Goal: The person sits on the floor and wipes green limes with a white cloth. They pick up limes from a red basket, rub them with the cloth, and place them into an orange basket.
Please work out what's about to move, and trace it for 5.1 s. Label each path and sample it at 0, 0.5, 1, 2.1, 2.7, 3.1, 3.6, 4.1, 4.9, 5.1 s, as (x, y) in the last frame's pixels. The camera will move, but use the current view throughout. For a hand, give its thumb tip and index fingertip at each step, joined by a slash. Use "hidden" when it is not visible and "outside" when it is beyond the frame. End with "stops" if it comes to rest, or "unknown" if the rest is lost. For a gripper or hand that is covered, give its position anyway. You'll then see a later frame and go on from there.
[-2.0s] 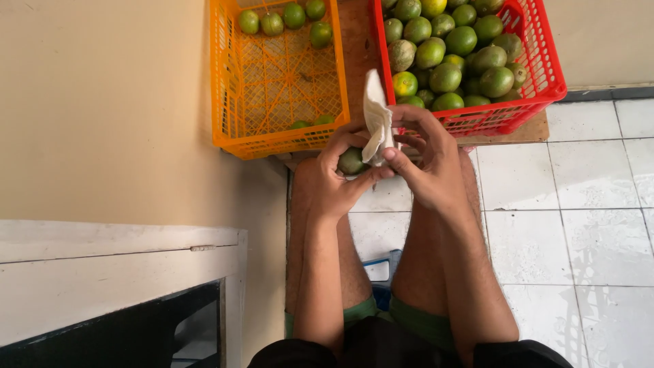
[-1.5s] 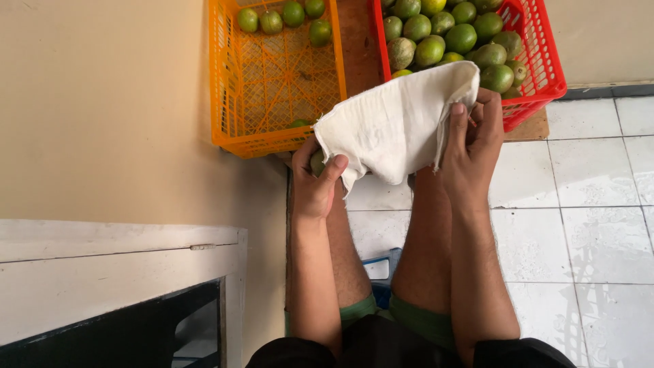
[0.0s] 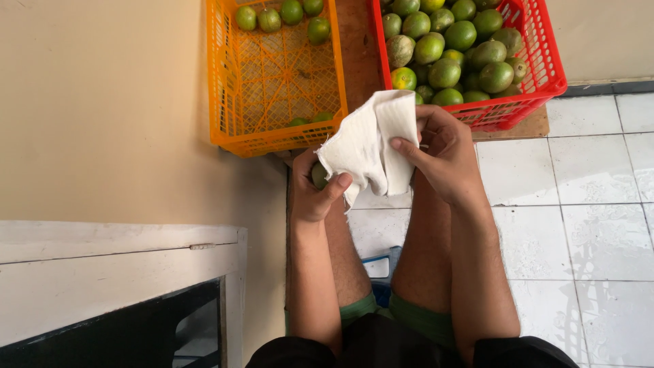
white cloth with printed lettering: (374, 143) (375, 140) (360, 161) (376, 131) (390, 100) (380, 110) (378, 137) (387, 160) (385, 177) (407, 185)
dull green lime: (320, 176) (336, 172) hidden (344, 168) (381, 171) (356, 161) (347, 168) (347, 183) (343, 209) (348, 209)
left hand: (356, 178)/(343, 167) (370, 177)/(356, 167) (350, 185)/(357, 143) (381, 162)/(368, 152) (410, 173)/(396, 132) (384, 151)/(386, 137) (376, 161)/(351, 134) (389, 179)/(362, 155) (374, 188)/(363, 160) (393, 195)/(377, 174)
right hand: (394, 143)/(405, 116) (398, 134)/(415, 115) (379, 153)/(393, 107) (377, 142)/(383, 120) (399, 136)/(407, 83) (383, 140)/(404, 91) (371, 175)/(370, 118) (386, 173)/(394, 133) (377, 183)/(386, 157) (402, 195)/(410, 169)

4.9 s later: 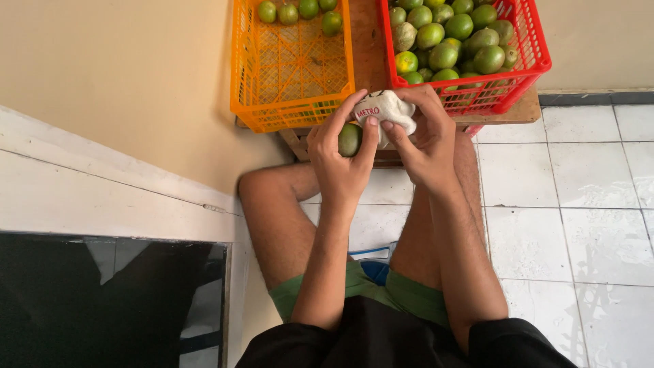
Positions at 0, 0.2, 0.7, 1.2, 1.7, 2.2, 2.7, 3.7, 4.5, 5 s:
white cloth with printed lettering: (386, 112) (406, 117) (405, 111) (405, 122) (417, 98) (392, 84) (406, 82) (438, 59) (426, 60) (420, 56)
dull green lime: (349, 140) (354, 142) (374, 116) (375, 117) (387, 110) (385, 103) (387, 98) (401, 81) (409, 66) (395, 60)
left hand: (377, 120)/(367, 94) (393, 125)/(379, 113) (393, 135)/(371, 90) (389, 132)/(384, 98) (394, 129)/(386, 86) (402, 119)/(381, 82) (402, 113)/(384, 73) (407, 105)/(404, 58) (415, 83)/(414, 37) (404, 78)/(398, 38)
right hand: (380, 120)/(387, 96) (401, 125)/(408, 104) (397, 125)/(396, 83) (369, 133)/(374, 120) (402, 106)/(405, 85) (402, 73)/(381, 64) (405, 76)/(400, 60) (420, 79)/(413, 62) (405, 77)/(426, 41) (432, 47)/(425, 34)

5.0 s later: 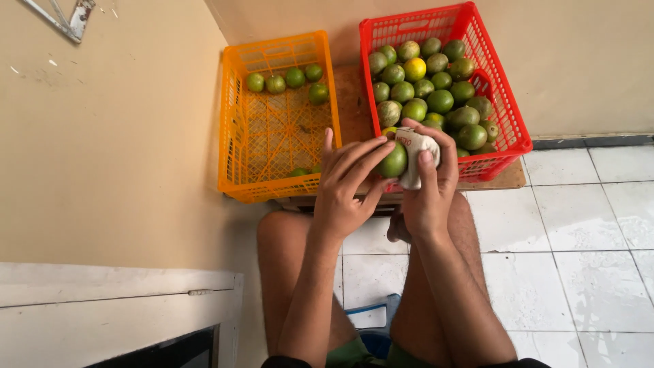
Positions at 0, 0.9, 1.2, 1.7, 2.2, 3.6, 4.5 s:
white cloth with printed lettering: (417, 155) (409, 149) (398, 144) (409, 152) (407, 147) (515, 143) (414, 134)
dull green lime: (391, 159) (387, 158) (383, 157) (383, 154) (397, 164) (442, 99) (434, 95)
left hand: (400, 176)/(394, 144) (394, 175)/(387, 143) (392, 171)/(371, 152) (389, 167)/(372, 143) (409, 188)/(382, 150) (437, 112)/(436, 85) (311, 116)/(310, 75)
right hand: (430, 150)/(422, 130) (379, 148)/(402, 121) (403, 141)/(393, 128) (404, 148)/(406, 127) (427, 151)/(407, 130) (528, 138)/(532, 122) (409, 131)/(414, 113)

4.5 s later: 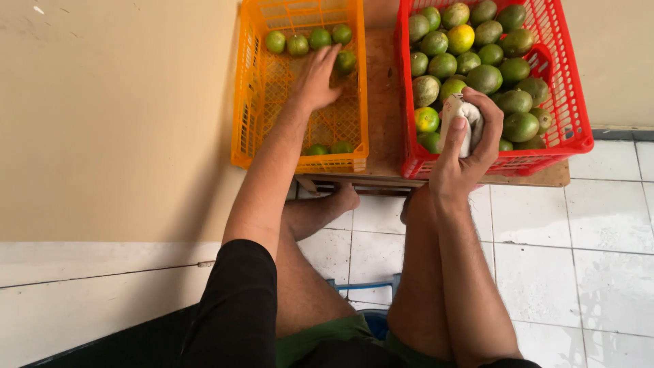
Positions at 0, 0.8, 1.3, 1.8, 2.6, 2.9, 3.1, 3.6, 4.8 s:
white cloth with printed lettering: (463, 123) (454, 124) (458, 151) (447, 133) (473, 142) (482, 157) (476, 144) (458, 167) (458, 137)
bright green lime: (345, 61) (343, 59) (420, 140) (409, 126) (435, 140) (443, 154) (442, 142) (435, 150) (458, 172)
left hand: (336, 89)/(340, 43) (361, 73)/(343, 33) (426, 177)/(421, 118) (414, 139)/(393, 99) (437, 163)/(427, 113) (441, 182)/(438, 129) (442, 168)/(427, 119) (440, 166)/(440, 128) (458, 200)/(444, 149)
right hand: (458, 119)/(467, 98) (450, 119)/(458, 97) (425, 170)/(435, 138) (437, 130)/(454, 100) (461, 145)/(470, 114) (448, 163)/(463, 135) (463, 150)/(477, 116) (412, 171)/(424, 155) (491, 144)/(461, 117)

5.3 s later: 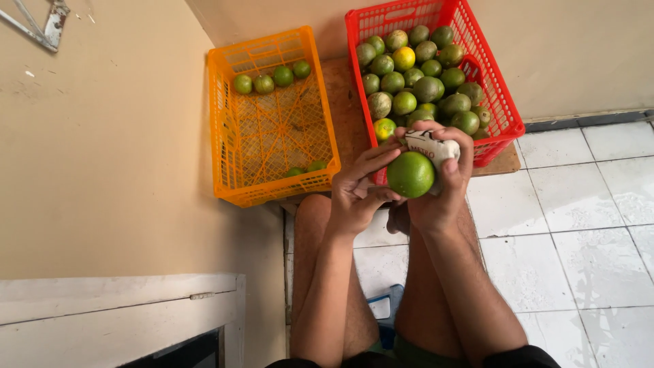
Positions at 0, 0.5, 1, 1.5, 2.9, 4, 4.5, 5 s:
white cloth with printed lettering: (433, 152) (414, 176) (423, 150) (415, 161) (427, 162) (431, 173) (435, 167) (434, 164)
bright green lime: (411, 174) (397, 149) (413, 171) (391, 174) (394, 170) (410, 191) (401, 175) (413, 190)
left hand: (406, 195)/(397, 151) (395, 170)/(386, 148) (410, 181)/(425, 167) (399, 200)/(379, 158) (405, 195)/(380, 161) (416, 209)/(406, 185) (414, 188)/(406, 154) (421, 209)/(409, 173)
right hand: (453, 161)/(438, 134) (384, 199)/(376, 177) (436, 135)/(418, 127) (441, 145)/(416, 136) (426, 165)/(418, 141) (448, 160)/(414, 154) (420, 170)/(423, 145) (446, 166)/(421, 148)

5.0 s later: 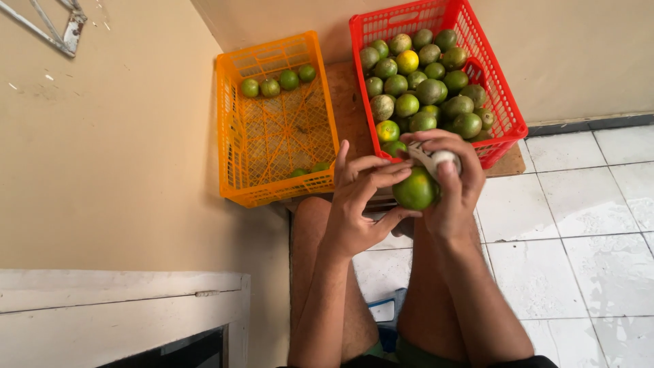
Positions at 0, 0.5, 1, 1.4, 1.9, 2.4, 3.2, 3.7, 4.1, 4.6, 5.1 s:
white cloth with printed lettering: (435, 163) (403, 182) (421, 176) (425, 165) (422, 166) (432, 164) (483, 135) (463, 130) (409, 124) (403, 126) (400, 125)
bright green lime: (415, 188) (407, 181) (399, 173) (393, 167) (399, 183) (397, 166) (463, 120) (449, 135) (451, 132) (455, 128) (455, 128)
left hand: (423, 207)/(411, 171) (396, 175)/(391, 158) (398, 189)/(397, 171) (405, 183)/(378, 154) (402, 198)/(397, 168) (401, 182)/(384, 156) (364, 173)/(352, 148) (344, 188)/(330, 168) (343, 184)/(330, 168) (280, 114)/(280, 107) (250, 115)/(254, 79)
right hand: (447, 163)/(423, 147) (372, 187)/(363, 187) (387, 183)/(390, 162) (415, 168)/(413, 137) (412, 168)/(403, 143) (433, 158)/(422, 142) (452, 135)/(469, 102) (444, 131)/(454, 107) (391, 131)/(393, 100) (399, 137)/(387, 109) (398, 134)/(396, 98)

